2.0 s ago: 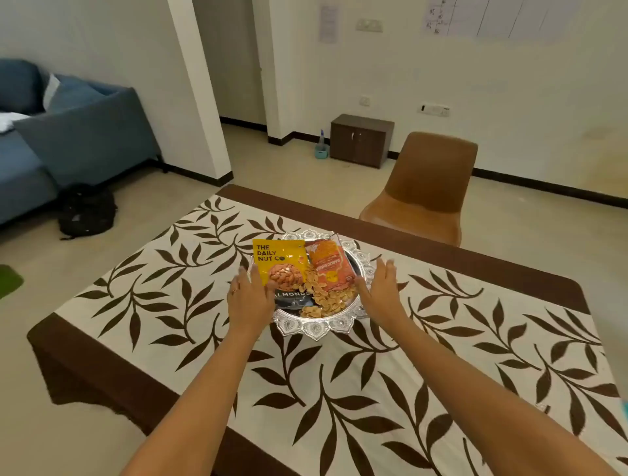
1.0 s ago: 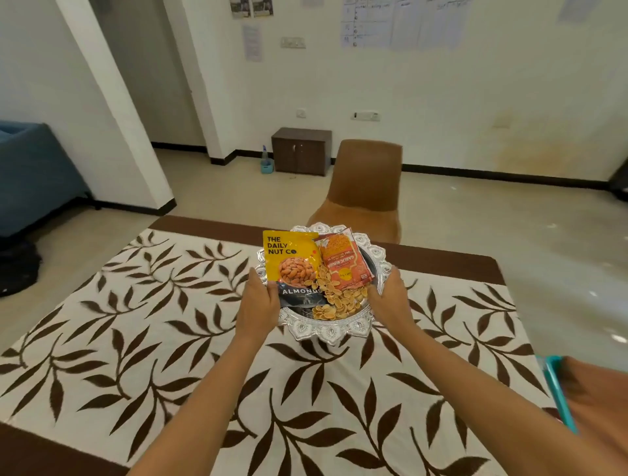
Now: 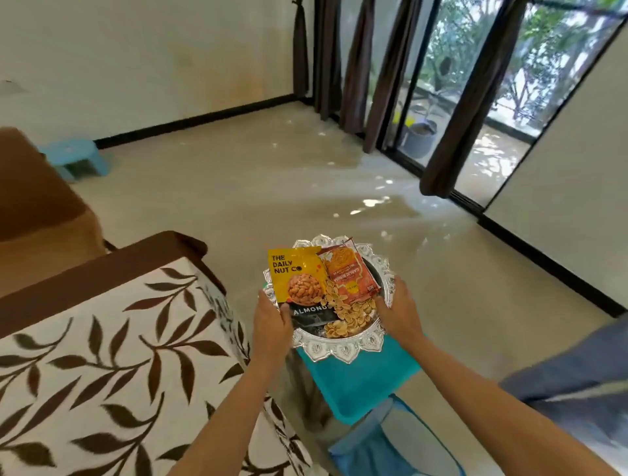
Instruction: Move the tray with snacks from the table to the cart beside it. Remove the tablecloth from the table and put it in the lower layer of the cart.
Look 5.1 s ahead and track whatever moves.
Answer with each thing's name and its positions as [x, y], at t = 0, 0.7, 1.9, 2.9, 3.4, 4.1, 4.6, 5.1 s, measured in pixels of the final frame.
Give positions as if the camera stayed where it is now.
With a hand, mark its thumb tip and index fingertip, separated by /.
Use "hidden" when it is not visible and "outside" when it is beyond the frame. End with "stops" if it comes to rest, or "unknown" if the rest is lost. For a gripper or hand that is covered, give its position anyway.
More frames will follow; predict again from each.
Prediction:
silver tray with snack packets: [329, 297] [363, 356] [366, 342] [366, 342] hidden hidden hidden hidden
brown and white leaf-patterned tablecloth: [113, 373] [113, 373] [113, 373] outside outside [74, 424] [77, 427] [68, 408]
left hand: [284, 302]/[273, 289] [333, 356]/[314, 338] [159, 427]/[130, 404] outside outside outside outside outside
right hand: [378, 295]/[387, 276] [411, 358]/[417, 346] [228, 397]/[244, 349] outside/[63, 437] outside outside [79, 350]/[156, 329] outside

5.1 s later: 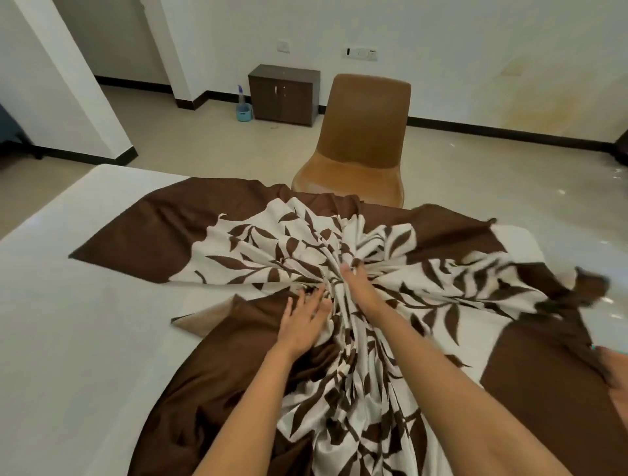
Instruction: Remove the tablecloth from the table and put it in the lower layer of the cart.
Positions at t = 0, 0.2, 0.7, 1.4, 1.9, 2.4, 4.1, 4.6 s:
brown and white leaf-patterned tablecloth: [348, 309] [335, 315] [326, 323] [308, 287] [315, 280] [305, 262] [504, 447] outside
left hand: [326, 298]/[317, 284] [307, 309]/[310, 314] [287, 275]/[260, 265] [350, 176]/[252, 91] [275, 98]/[267, 111] [180, 149]/[219, 154] [626, 472]/[534, 399] outside
right hand: [335, 262]/[344, 259] [318, 281]/[310, 283] [383, 258]/[401, 262] [348, 114]/[316, 122] [332, 330]/[381, 220] [415, 252]/[398, 242] [576, 454]/[552, 430] outside

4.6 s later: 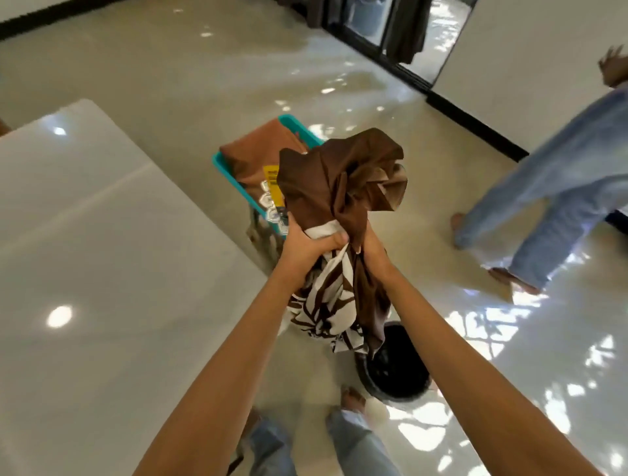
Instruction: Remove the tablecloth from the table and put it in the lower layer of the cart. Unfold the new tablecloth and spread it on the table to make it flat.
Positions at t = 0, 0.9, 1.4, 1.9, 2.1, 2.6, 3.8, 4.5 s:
brown and white leaf-patterned tablecloth: [339, 240] [348, 282] [339, 293] [330, 289] [330, 289] hidden hidden hidden
orange-brown tablecloth: [257, 152] [257, 152] [257, 152] [257, 152] [257, 152] [267, 172] [195, 68] outside
left hand: [352, 243]/[316, 212] [362, 306]/[352, 283] [324, 279]/[321, 263] [252, 234]/[252, 221] [249, 201]/[247, 190] [249, 168]/[244, 163] [164, 86]/[110, 65] unknown
right hand: [350, 227]/[348, 208] [384, 298]/[374, 283] [351, 280]/[346, 269] [294, 219]/[293, 209] [284, 177]/[283, 168] [283, 144]/[291, 138] outside unknown

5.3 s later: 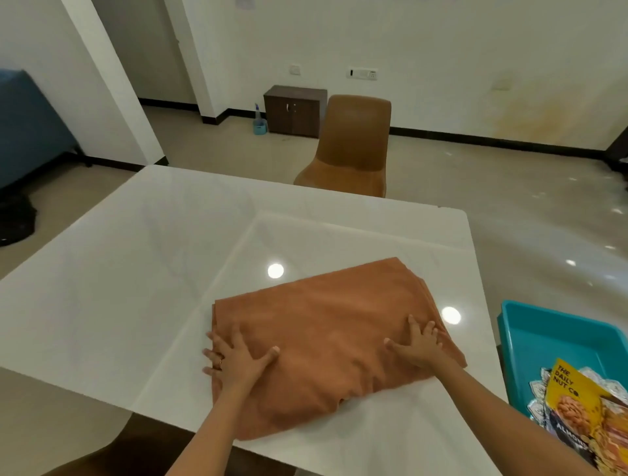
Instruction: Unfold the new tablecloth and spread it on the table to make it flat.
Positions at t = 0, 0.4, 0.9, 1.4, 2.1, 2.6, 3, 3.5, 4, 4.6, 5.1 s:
orange-brown tablecloth: [329, 339] [343, 327] [347, 318] [359, 314] [228, 261] [223, 257] [220, 259] [233, 263] [278, 262] [315, 306] [299, 292]
left hand: [281, 348]/[231, 323] [308, 332]/[277, 326] [297, 307]/[271, 298] [330, 304]/[329, 298] [182, 275]/[161, 261] [224, 308]/[219, 295] [223, 313]/[219, 301] [230, 323]/[185, 303] [171, 336]/[119, 323] [196, 353]/[155, 304] [189, 345]/[123, 328]
right hand: [383, 341]/[415, 315] [395, 311]/[410, 281] [350, 324]/[374, 289] [322, 282]/[342, 284] [288, 263]/[300, 258] [258, 285]/[272, 289] [257, 281]/[271, 283] [317, 272]/[324, 273] [415, 228]/[408, 218] [284, 338]/[296, 287] [283, 309]/[268, 302]

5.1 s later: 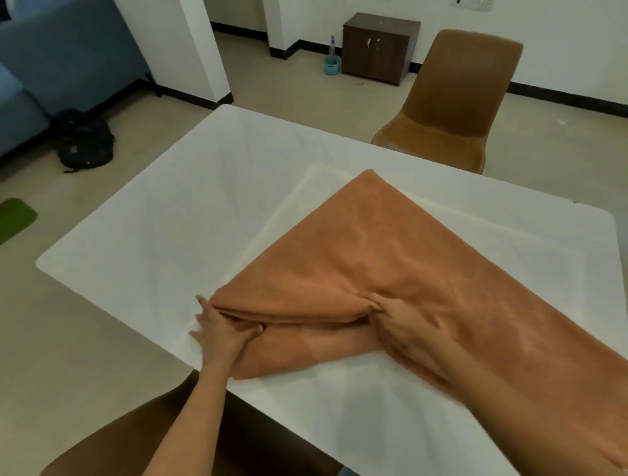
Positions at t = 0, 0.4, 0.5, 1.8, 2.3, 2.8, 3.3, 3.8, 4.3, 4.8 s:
orange-brown tablecloth: [392, 290] [366, 268] [370, 265] [379, 324] [380, 328] [387, 263] [387, 309] [378, 292] [367, 290] [370, 234]
left hand: [265, 322]/[202, 292] [208, 222]/[216, 212] [197, 218]/[207, 208] [266, 320]/[271, 335] [296, 324]/[284, 309] [268, 222]/[269, 223] [284, 269]/[276, 254] [213, 243]/[207, 248] [242, 265]/[200, 260] [233, 159]/[203, 159]
right hand: [373, 306]/[356, 295] [464, 233]/[444, 215] [463, 241]/[444, 223] [485, 335]/[495, 317] [426, 298]/[426, 295] [494, 240]/[488, 234] [460, 279]/[473, 284] [468, 269]/[469, 267] [418, 277]/[432, 260] [462, 156]/[468, 149]

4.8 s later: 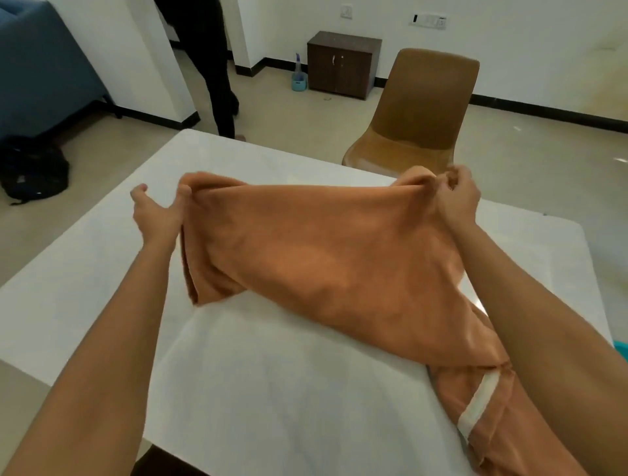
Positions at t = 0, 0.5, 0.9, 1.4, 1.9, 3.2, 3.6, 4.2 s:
orange-brown tablecloth: [348, 270] [362, 265] [378, 274] [361, 271] [368, 267] [284, 369] [278, 372] [289, 302]
left hand: [191, 198]/[157, 199] [245, 281]/[231, 282] [209, 220]/[198, 224] [316, 297]/[274, 274] [213, 215]/[214, 212] [124, 249]/[138, 252] [235, 345]/[240, 297] [206, 192]/[171, 169]
right hand: [437, 183]/[442, 174] [405, 319]/[411, 296] [434, 224]/[431, 238] [400, 295]/[407, 282] [365, 295]/[373, 290] [321, 222]/[336, 227] unknown

